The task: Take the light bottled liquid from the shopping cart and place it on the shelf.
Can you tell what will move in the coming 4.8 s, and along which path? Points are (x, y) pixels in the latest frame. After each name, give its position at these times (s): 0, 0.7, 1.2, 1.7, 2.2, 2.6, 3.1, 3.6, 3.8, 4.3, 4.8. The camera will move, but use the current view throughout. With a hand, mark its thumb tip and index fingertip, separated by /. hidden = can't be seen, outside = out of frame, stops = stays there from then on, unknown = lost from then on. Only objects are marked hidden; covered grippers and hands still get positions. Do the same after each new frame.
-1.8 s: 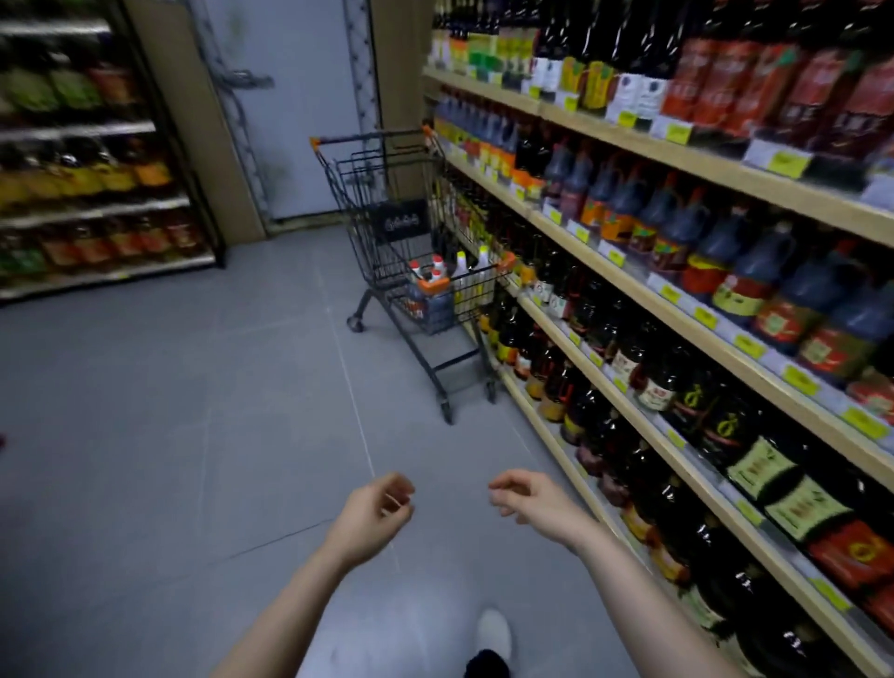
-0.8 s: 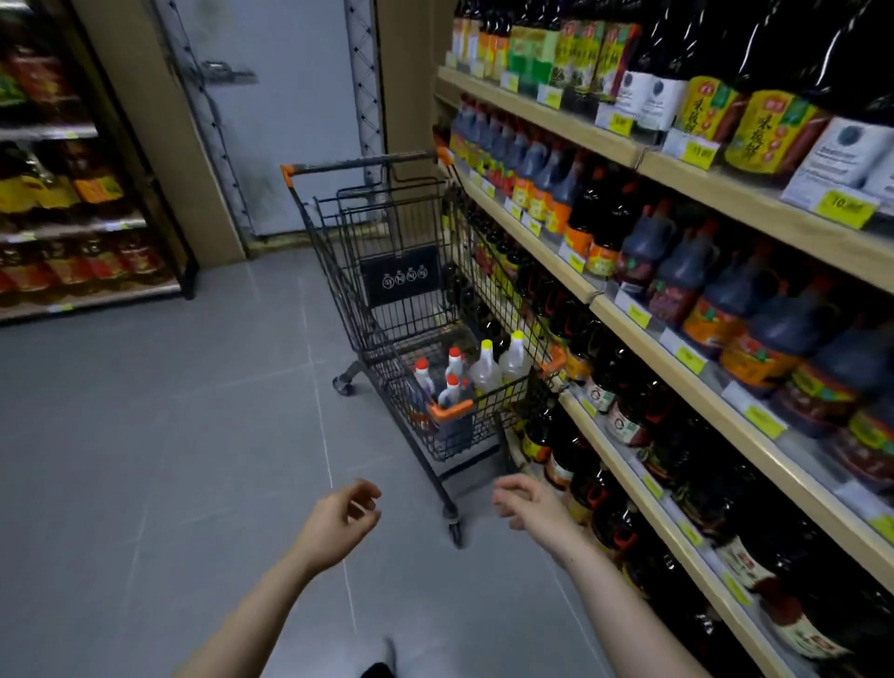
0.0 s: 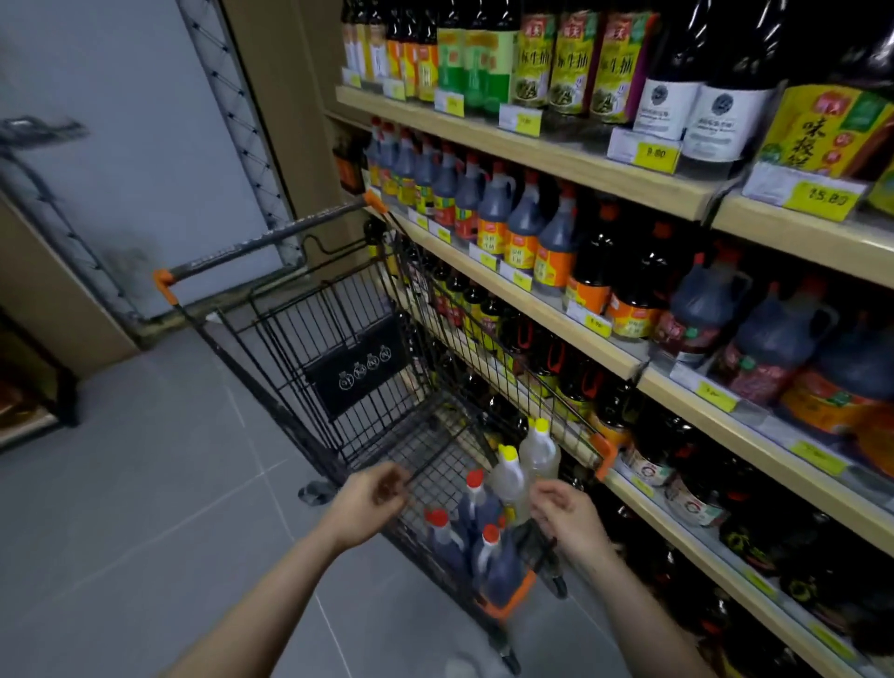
pale vinegar jug with yellow cap: (508, 486) (508, 486) (508, 486) (502, 459) (482, 382) (452, 388) (454, 432) (453, 395) (455, 374) (465, 430) (582, 661)
pale vinegar jug with yellow cap: (539, 459) (539, 459) (539, 459) (539, 459) (539, 459) (539, 459) (535, 449) (527, 419) (522, 406) (476, 492) outside
left hand: (405, 493)/(410, 483) (412, 357)/(420, 352) (442, 371)/(447, 367) (452, 391)/(459, 379) (452, 364)/(487, 352) (441, 370)/(458, 359) (461, 413)/(466, 405) (455, 371)/(463, 370) (444, 347)/(460, 350) (434, 400)/(464, 406) outside
right hand: (529, 496)/(524, 492) (500, 424)/(511, 421) (480, 434)/(497, 425) (498, 426)/(507, 416) (496, 296)/(503, 297) (514, 390)/(533, 385) (507, 435)/(553, 435) (516, 398)/(531, 395) (524, 362)/(539, 379) (475, 456)/(496, 451) outside

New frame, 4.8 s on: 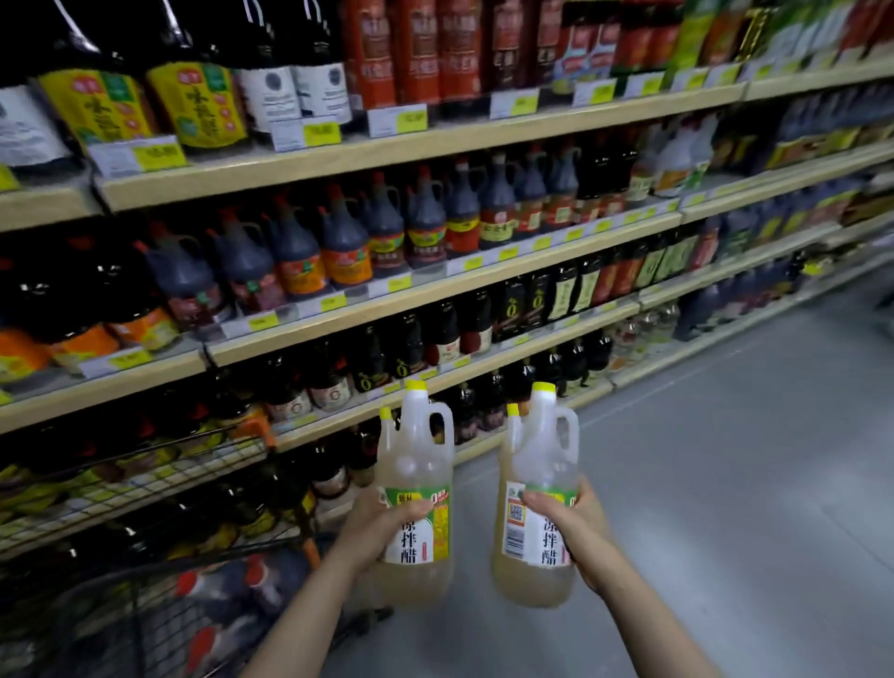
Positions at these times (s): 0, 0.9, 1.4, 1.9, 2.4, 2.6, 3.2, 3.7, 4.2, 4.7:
pale vinegar jug with yellow cap: (415, 503) (685, 337) (764, 287) (846, 245) (813, 199) (806, 182) (830, 163) (791, 156) (771, 175) (772, 172)
pale vinegar jug with yellow cap: (538, 503) (782, 349) (857, 298) outside (883, 186) (861, 170) (824, 121) (752, 133) (730, 141) (712, 144)
left hand: (434, 507)/(429, 487) (706, 342)/(660, 309) (784, 290)/(736, 274) (859, 248)/(807, 245) (828, 196)/(770, 201) (813, 187)/(772, 187) (826, 166)/(777, 167) (786, 162)/(740, 161) (764, 180)/(723, 176) (766, 178)/(723, 173)
right hand: (518, 503)/(533, 470) (745, 359)/(791, 311) (826, 307)/(848, 277) (878, 265)/(887, 250) (860, 201)/(856, 194) (840, 187)/(836, 178) (810, 149)/(799, 123) (740, 149)/(733, 131) (721, 152)/(713, 139) (704, 159)/(695, 144)

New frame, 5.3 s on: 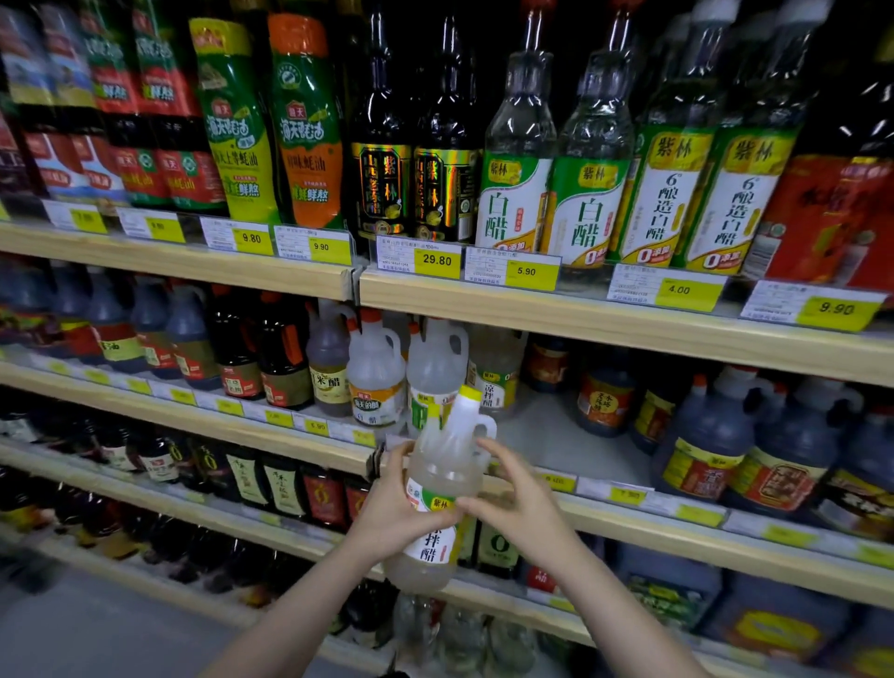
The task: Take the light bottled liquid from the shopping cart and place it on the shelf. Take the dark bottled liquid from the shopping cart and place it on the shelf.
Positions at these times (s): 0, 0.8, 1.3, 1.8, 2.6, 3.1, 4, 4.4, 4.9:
pale vinegar jug with yellow cap: (437, 496) (499, 401) (492, 396) (521, 388) stops
left hand: (465, 512)/(427, 443) (440, 494)/(432, 431) (438, 481)/(425, 429) (346, 580)/(335, 554) outside outside outside outside outside
right hand: (452, 499)/(472, 432) (474, 411)/(516, 357) (483, 408)/(516, 348) (440, 578)/(441, 556) outside outside outside outside outside

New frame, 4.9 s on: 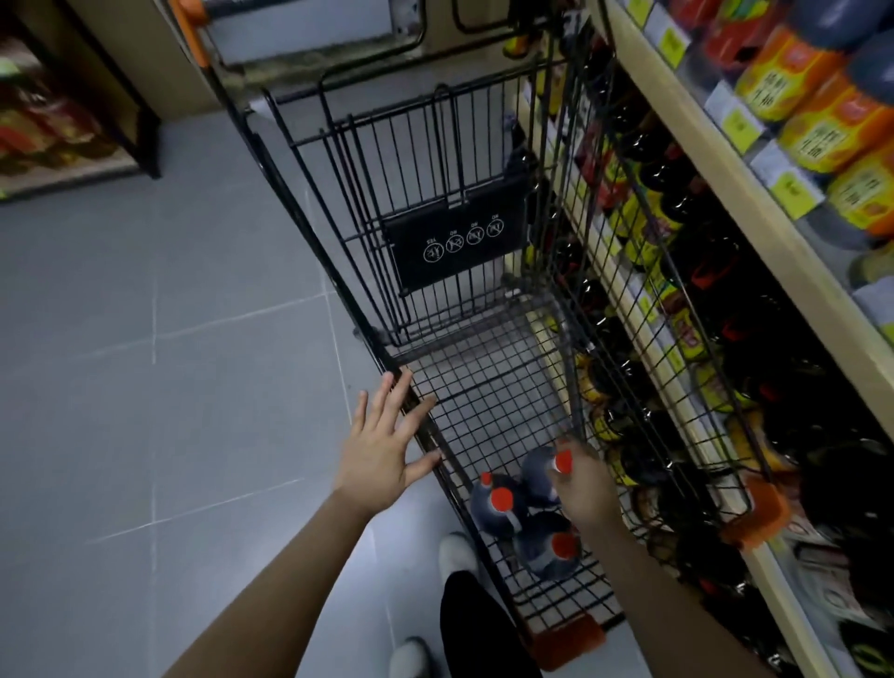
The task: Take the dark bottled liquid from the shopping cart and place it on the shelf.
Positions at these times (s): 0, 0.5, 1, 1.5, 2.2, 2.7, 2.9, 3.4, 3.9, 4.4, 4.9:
dark vinegar jug with red cap: (549, 474) (511, 475) (313, 531) (317, 526) outside outside hidden hidden hidden hidden hidden
dark vinegar jug with red cap: (497, 506) (497, 506) (497, 506) (504, 501) outside outside hidden hidden hidden hidden hidden
left hand: (442, 442)/(431, 393) (505, 552)/(473, 365) (340, 593)/(310, 492) (345, 565)/(315, 494) outside/(379, 586) outside unknown
right hand: (556, 461)/(560, 449) (556, 475)/(554, 444) (485, 512)/(497, 443) (497, 496)/(503, 490) outside unknown

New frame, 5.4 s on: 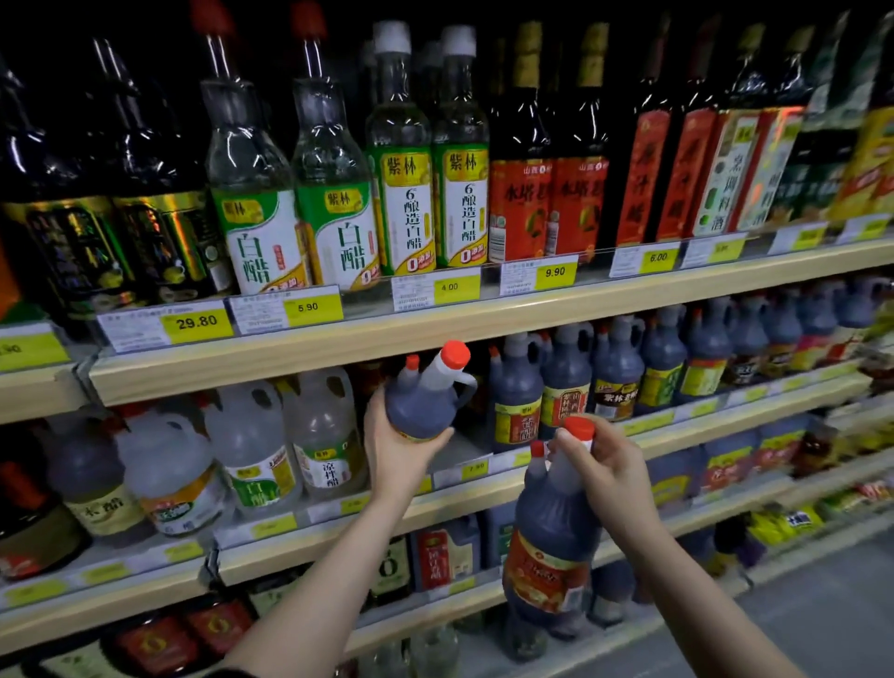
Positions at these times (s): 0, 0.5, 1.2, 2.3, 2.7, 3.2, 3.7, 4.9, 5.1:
dark vinegar jug with red cap: (423, 403) (404, 408) (421, 426) (380, 399) (381, 394) (381, 394) hidden hidden hidden
dark vinegar jug with red cap: (553, 531) (538, 526) (462, 580) (267, 522) (355, 519) (425, 442) (386, 411) (430, 399) (430, 399)
left hand: (452, 429)/(401, 383) (441, 427)/(381, 404) (493, 652)/(449, 556) (296, 563)/(261, 515) (385, 560)/(344, 508) (445, 528)/(396, 437) (360, 543)/(329, 473) outside unknown
right hand: (556, 430)/(555, 435) (531, 426)/(535, 430) (435, 453)/(429, 445) (378, 408)/(401, 357) (385, 517)/(388, 459) (409, 480)/(439, 409) (367, 427)/(401, 373) outside outside

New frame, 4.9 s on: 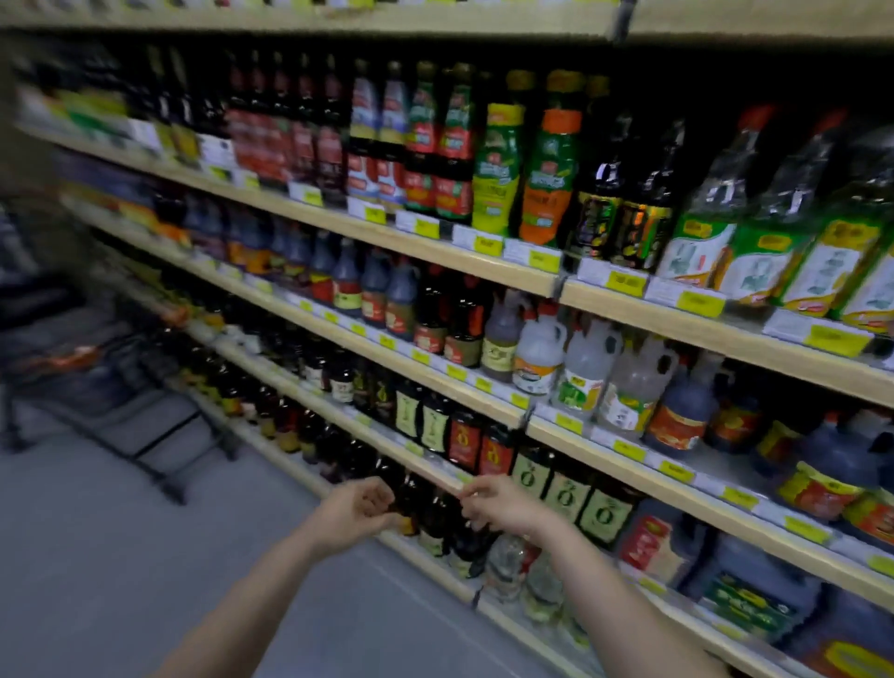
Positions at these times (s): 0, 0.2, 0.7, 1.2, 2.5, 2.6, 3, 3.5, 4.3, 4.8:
dark vinegar jug with red cap: (84, 375) (84, 375) (84, 375) (84, 375) (48, 392) (48, 389) outside (86, 306) (264, 368) (413, 410)
left hand: (402, 514)/(392, 505) (213, 543)/(208, 534) outside outside outside outside outside (42, 322)/(70, 301) (163, 374)/(216, 360) (341, 418)/(371, 390)
right hand: (469, 501)/(467, 501) (317, 523)/(315, 523) (51, 506)/(47, 508) (81, 399)/(80, 395) (24, 357)/(34, 359) (28, 353)/(37, 354) outside (25, 229)/(40, 224) (178, 326)/(250, 295) (353, 371)/(404, 353)

